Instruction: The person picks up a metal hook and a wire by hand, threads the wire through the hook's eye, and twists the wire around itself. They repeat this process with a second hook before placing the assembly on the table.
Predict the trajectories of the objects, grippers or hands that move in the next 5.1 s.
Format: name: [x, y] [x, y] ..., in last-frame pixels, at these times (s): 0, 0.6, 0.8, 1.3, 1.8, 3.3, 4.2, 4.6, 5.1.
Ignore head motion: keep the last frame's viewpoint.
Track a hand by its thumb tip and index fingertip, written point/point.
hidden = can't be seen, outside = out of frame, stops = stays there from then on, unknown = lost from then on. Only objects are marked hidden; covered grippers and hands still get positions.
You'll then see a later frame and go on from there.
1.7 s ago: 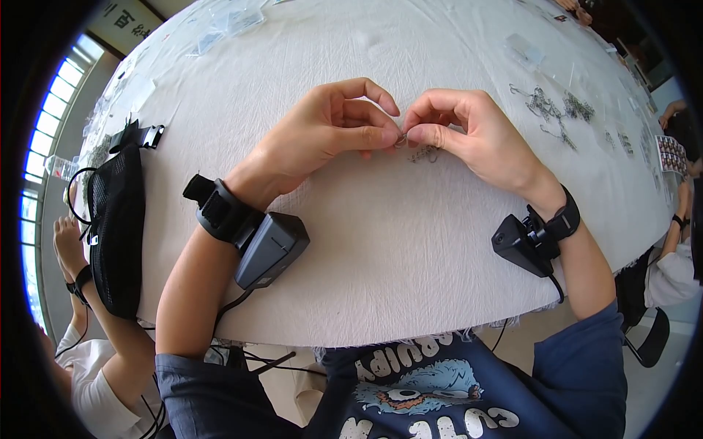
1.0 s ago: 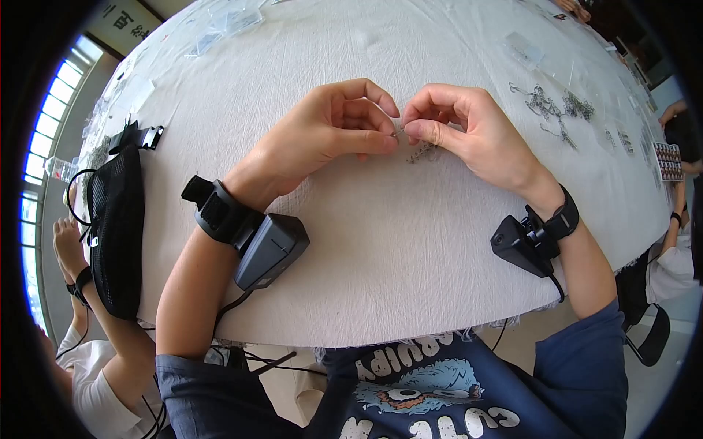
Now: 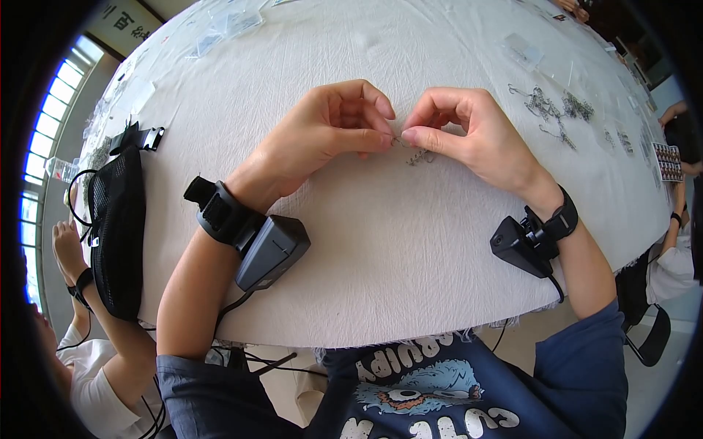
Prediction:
bunch of metal hooks on wire: [420, 156] [421, 158] [422, 158] [414, 162] [418, 162] [418, 148] [430, 124] [429, 124] [430, 132]
left hand: [386, 143]/[391, 122] [387, 138]/[388, 122] [388, 138]/[388, 126] [388, 134]/[384, 127] [387, 143]/[385, 129] [380, 128]/[379, 122] [379, 132]/[381, 132] [381, 140]/[380, 143] [384, 141]/[382, 142]
right hand: [406, 136]/[410, 139] [407, 136]/[414, 138] [406, 135]/[415, 138] [405, 144]/[412, 144] [409, 139]/[413, 140] [422, 138]/[422, 133] [427, 122]/[431, 118] [426, 125]/[433, 120] [432, 122]/[435, 122]

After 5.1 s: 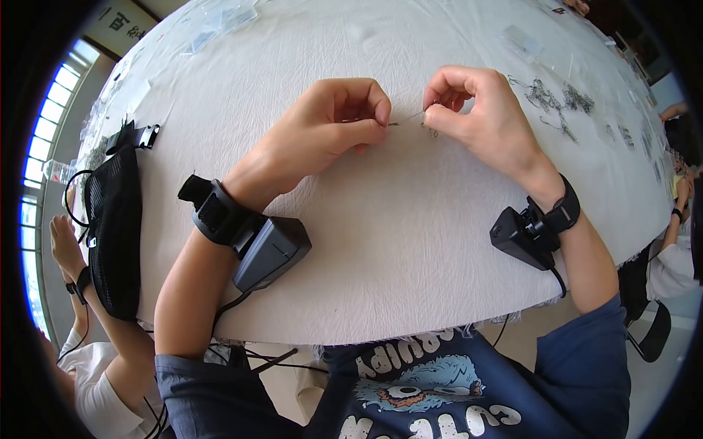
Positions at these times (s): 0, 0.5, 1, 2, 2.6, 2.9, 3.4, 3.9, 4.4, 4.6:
bunch of metal hooks on wire: [428, 123] [430, 116] [424, 113] [401, 127] [401, 127] [400, 131] [396, 135] [395, 139] stops
left hand: [381, 133]/[378, 133] [380, 129]/[379, 122] [388, 136]/[399, 120] [390, 122]/[392, 129] [389, 120]/[391, 125] [394, 125]/[394, 125] [387, 121]/[387, 124] [384, 126]/[384, 131] [384, 122]/[378, 131] [381, 123]/[377, 130]
right hand: [430, 113]/[434, 113] [429, 99]/[417, 90] [427, 100]/[424, 92] [412, 123]/[404, 101] [411, 117]/[410, 117] [409, 122]/[408, 122] [423, 130]/[419, 123] [420, 138]/[414, 129] [420, 139]/[416, 133] [422, 141]/[420, 135]

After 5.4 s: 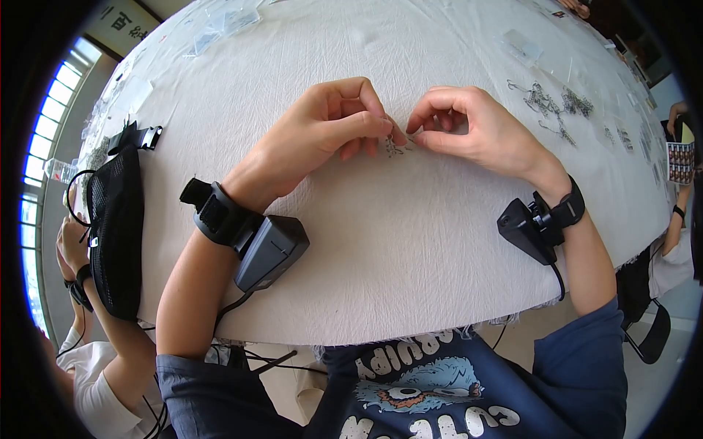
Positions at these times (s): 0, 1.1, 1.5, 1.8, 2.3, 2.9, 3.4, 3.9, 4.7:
bunch of metal hooks on wire: [393, 144] [393, 137] [391, 136] [389, 134] [392, 133] [391, 131] [397, 135] [396, 132] [370, 162]
left hand: [383, 123]/[379, 130] [380, 114]/[378, 122] [378, 113]/[376, 121] [379, 117]/[388, 115] [383, 131]/[398, 121] [381, 129]/[394, 119] [383, 131]/[394, 118] [382, 129]/[390, 117] [405, 130]/[399, 142]
right hand: [419, 141]/[416, 137] [414, 144]/[413, 136] [423, 133]/[421, 127] [429, 123]/[429, 117] [428, 121]/[433, 118] [428, 117]/[433, 118] [427, 119]/[433, 119] [428, 115]/[432, 114] [428, 129]/[435, 122]

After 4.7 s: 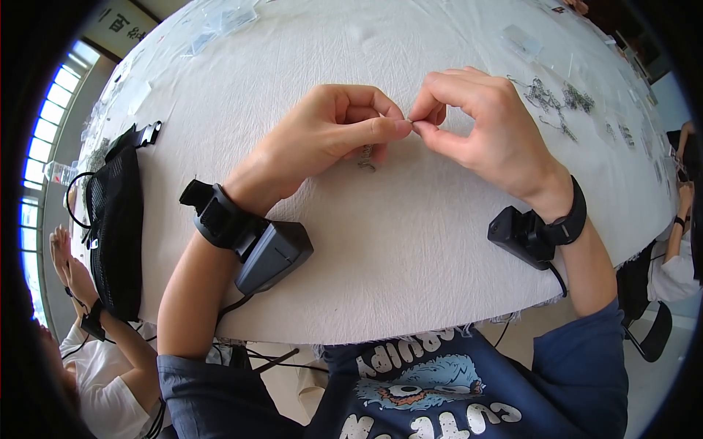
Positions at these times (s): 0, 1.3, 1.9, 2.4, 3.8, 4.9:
right hand: [427, 123]/[433, 116] [432, 120]/[414, 119] [430, 128]/[412, 127] [426, 137]/[407, 130] [414, 138]/[414, 135] [411, 132]/[404, 129]

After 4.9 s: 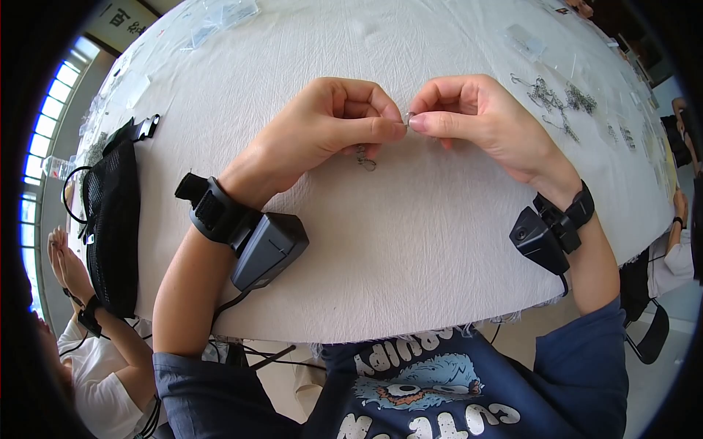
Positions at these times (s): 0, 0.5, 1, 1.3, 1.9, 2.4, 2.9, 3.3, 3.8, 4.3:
bunch of metal hooks on wire: [365, 156] [384, 142] [388, 130] [386, 131] [388, 143] [387, 144] [387, 143] [392, 120] [388, 109] [394, 108]
left hand: [399, 129]/[397, 134] [389, 135]/[397, 123] [390, 120]/[391, 112] [389, 121]/[388, 113] [393, 116]/[386, 120] [392, 118]/[386, 121] [390, 121]/[385, 120] [393, 123]/[393, 109] [389, 106]/[385, 102] [392, 106]/[393, 103]
right hand: [414, 128]/[407, 125] [429, 95]/[420, 98] [434, 88]/[432, 100] [433, 87]/[430, 101] [428, 90]/[429, 112] [428, 90]/[432, 114] [431, 90]/[431, 109] [439, 77]/[441, 93] [436, 107]/[436, 115] [431, 120]/[433, 124]

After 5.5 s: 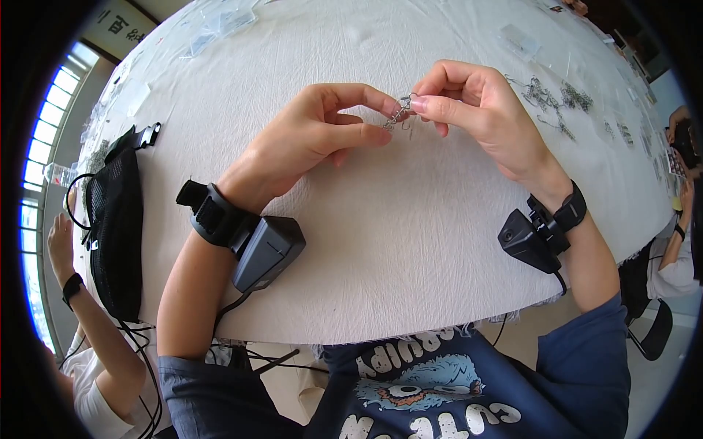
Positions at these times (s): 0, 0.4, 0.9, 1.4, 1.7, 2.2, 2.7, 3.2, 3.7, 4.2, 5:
bunch of metal hooks on wire: [401, 114] [401, 112] [406, 107] [418, 103] [420, 105] [410, 109] [424, 93] [435, 82] [458, 64] [515, 49] [520, 65]
bunch of metal hooks on wire: hidden hidden hidden hidden hidden [180, 182] [180, 182] [180, 182] [217, 162] [387, 135] [368, 124]
left hand: [381, 137]/[392, 121] [383, 135]/[393, 123] [383, 126]/[393, 114] [381, 119]/[379, 119] [383, 123]/[381, 121] [385, 128]/[384, 122] [316, 138]/[314, 125] [189, 181]/[186, 164] [234, 151]/[225, 146] [382, 105]/[374, 118] [367, 100]/[362, 112]
right hand: [416, 104]/[416, 111] [418, 104]/[418, 112] [426, 97]/[422, 106] [433, 90]/[435, 102] [431, 88]/[415, 90] [420, 98]/[406, 94] [440, 77]/[419, 77] [447, 67]/[428, 68] [465, 54]/[446, 53] [524, 38]/[511, 37] [429, 83]/[428, 81]

